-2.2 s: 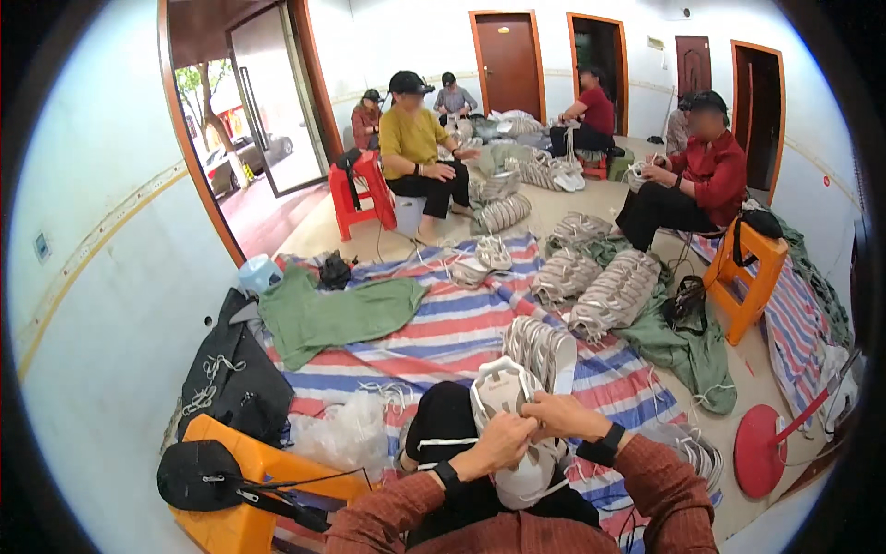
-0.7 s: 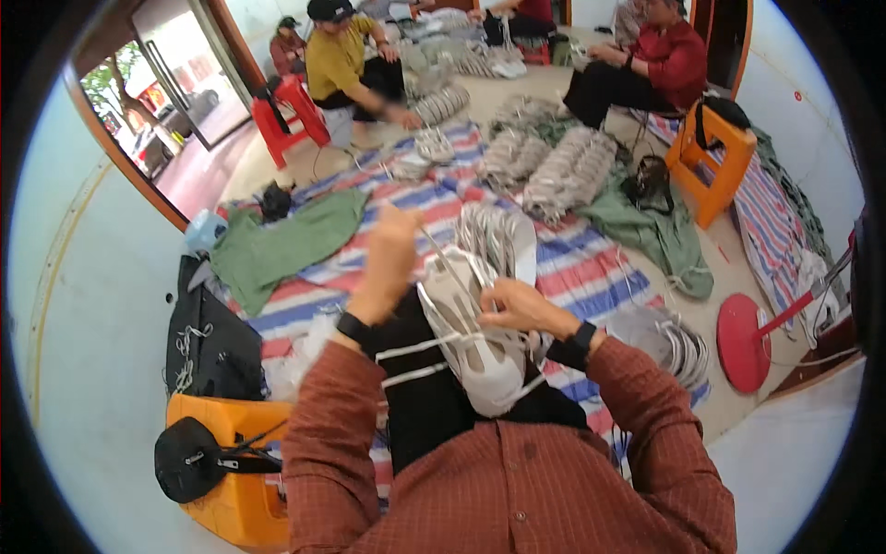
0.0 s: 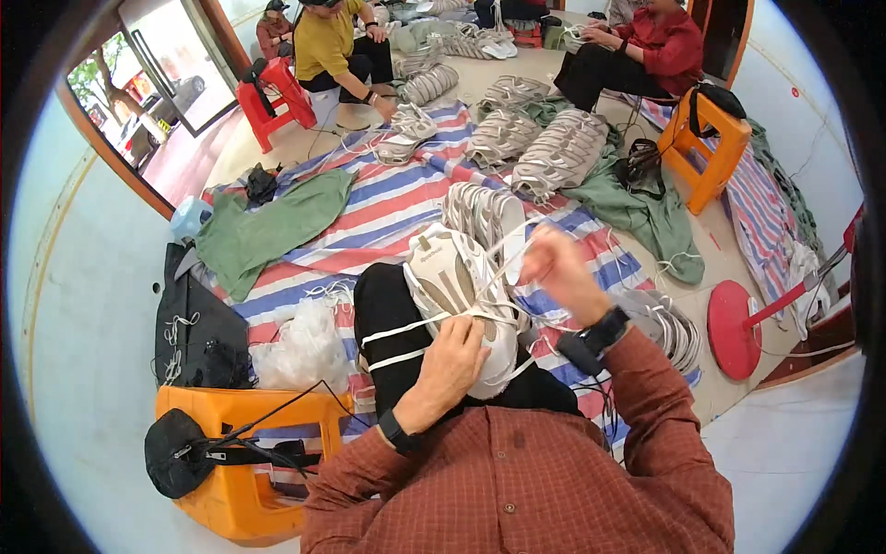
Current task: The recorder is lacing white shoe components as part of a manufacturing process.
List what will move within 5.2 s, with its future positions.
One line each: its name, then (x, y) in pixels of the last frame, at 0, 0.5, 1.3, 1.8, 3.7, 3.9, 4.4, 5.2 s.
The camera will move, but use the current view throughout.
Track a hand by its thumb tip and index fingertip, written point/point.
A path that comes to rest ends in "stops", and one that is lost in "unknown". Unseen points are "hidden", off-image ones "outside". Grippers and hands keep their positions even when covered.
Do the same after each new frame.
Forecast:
white shoelace: (473, 309) (483, 313) (474, 313) (475, 314) (478, 306) (484, 306) (482, 313) (453, 315)
left hand: (488, 353)/(482, 328) (486, 356)/(481, 325) (497, 367)/(483, 327) (500, 365)/(482, 327) (473, 332)/(467, 322) (474, 293)/(468, 287) (461, 282)/(461, 278) (393, 264)/(385, 270)
right hand: (540, 237)/(537, 246) (625, 229)/(623, 227) (500, 307)/(500, 300) (497, 296)/(491, 293) (494, 290)/(502, 288) (501, 299)/(505, 297) (488, 322)/(499, 311) (480, 329)/(487, 319)

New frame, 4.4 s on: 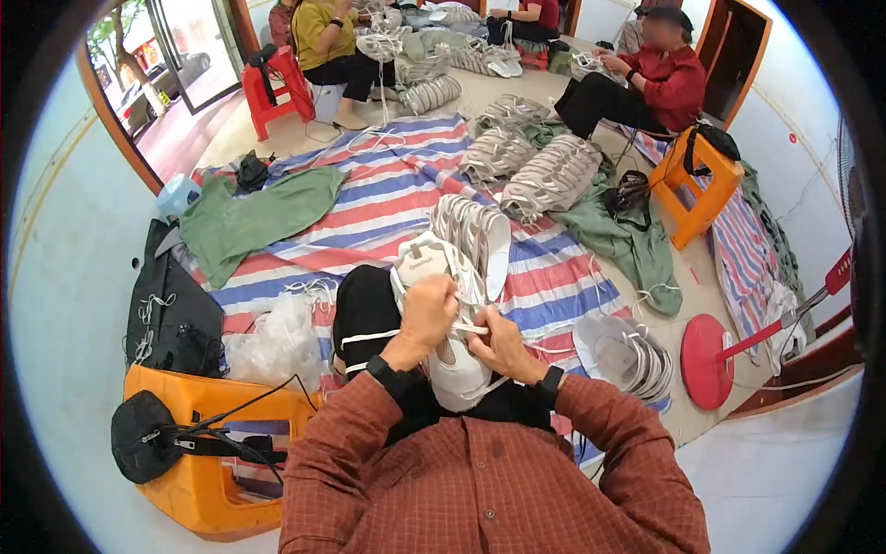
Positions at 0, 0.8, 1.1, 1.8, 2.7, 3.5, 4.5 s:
white shoelace: (465, 325) (437, 324) (431, 323) (419, 328) (411, 332) (421, 328) (418, 329)
left hand: (448, 292)/(448, 289) (383, 268)/(375, 273) (413, 358)/(402, 356) (391, 347)/(396, 347) (383, 352)/(388, 350) (388, 348)/(393, 346) (406, 350)/(400, 350)
right hand: (470, 335)/(482, 325) (461, 340)/(469, 332) (447, 341)/(458, 335) (433, 348)/(449, 341) (425, 354)/(434, 343) (464, 326)/(488, 244) (432, 380)/(448, 368)

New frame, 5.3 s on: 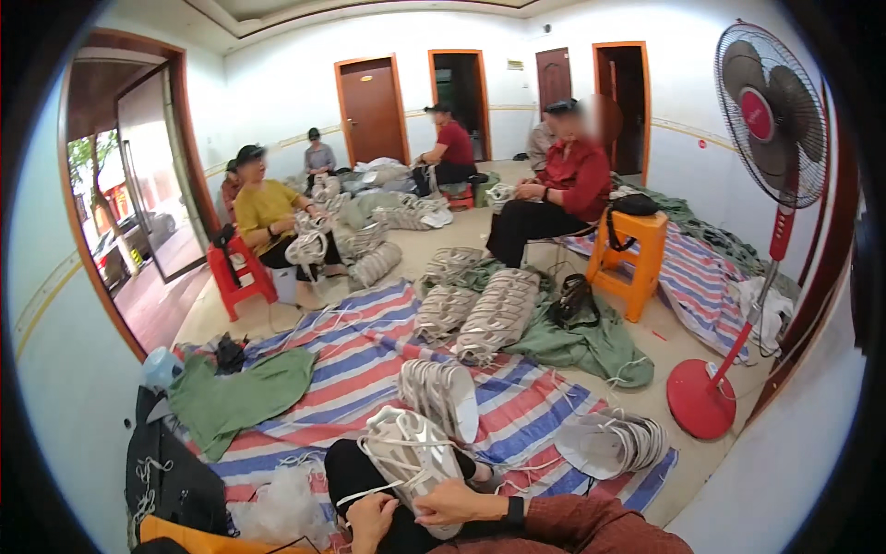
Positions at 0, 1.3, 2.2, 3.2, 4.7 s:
right hand: (417, 521)/(431, 509) (428, 523)/(440, 514) (425, 523)/(435, 517) (429, 514)/(412, 503) (419, 500)/(419, 494)

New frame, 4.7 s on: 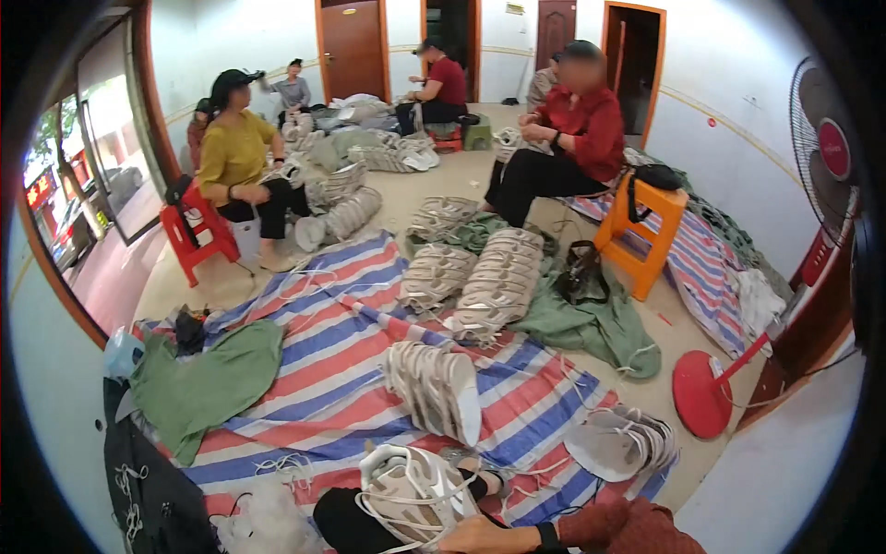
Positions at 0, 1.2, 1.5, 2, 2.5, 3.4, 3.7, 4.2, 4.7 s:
white shoelace: (422, 526) (415, 508) stops
right hand: outside outside/(435, 551) outside/(430, 550) outside outside (448, 553)/(438, 540) outside outside outside/(468, 553)

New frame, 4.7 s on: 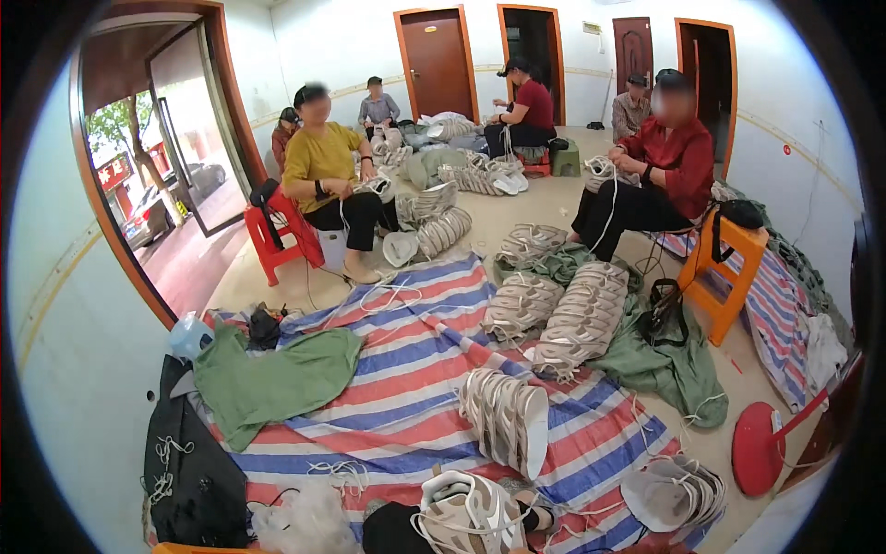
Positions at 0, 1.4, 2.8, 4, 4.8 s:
white and beige shoe upper: (472, 517) (477, 531) (478, 540) (480, 541) (474, 514)
white shoelace: (468, 532) outside outside outside (468, 520)
right hand: outside outside (546, 435)/(604, 351) outside/(488, 541) (524, 466)/(588, 395)

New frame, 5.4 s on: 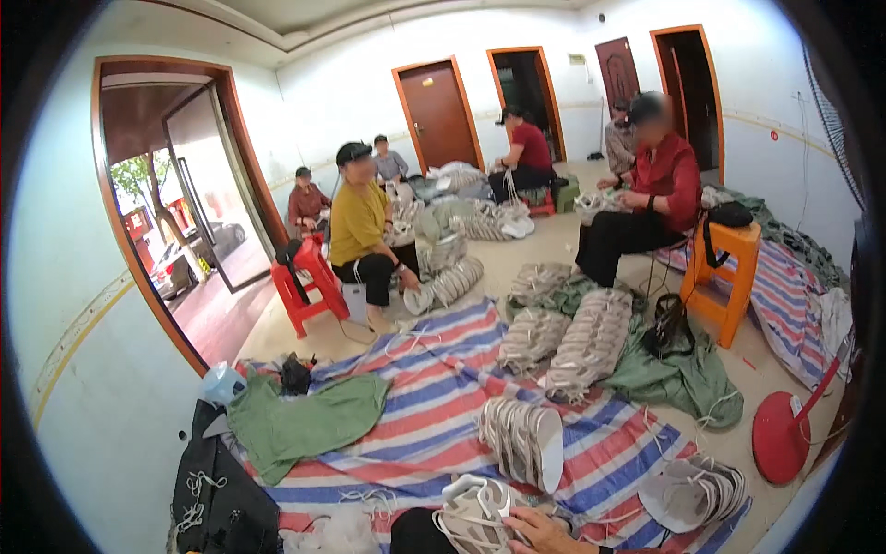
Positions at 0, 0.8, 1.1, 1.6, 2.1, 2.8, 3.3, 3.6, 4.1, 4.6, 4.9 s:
white and beige shoe upper: (480, 519) (491, 535) stops
white shoelace: (478, 524) (496, 535) (497, 540) (500, 527) (506, 530) (501, 543) (493, 551) stops
left hand: outside outside outside outside outside outside outside outside outside outside/(400, 548) (377, 551)/(387, 540)
right hand: (509, 538)/(509, 515) (519, 524)/(521, 517) (521, 525)/(521, 518) (533, 518)/(533, 512) (570, 504)/(567, 499) (540, 546)/(534, 540) (539, 551)/(524, 547) outside/(516, 549) (546, 534)/(533, 530) (566, 505)/(560, 505) (638, 443)/(632, 441)

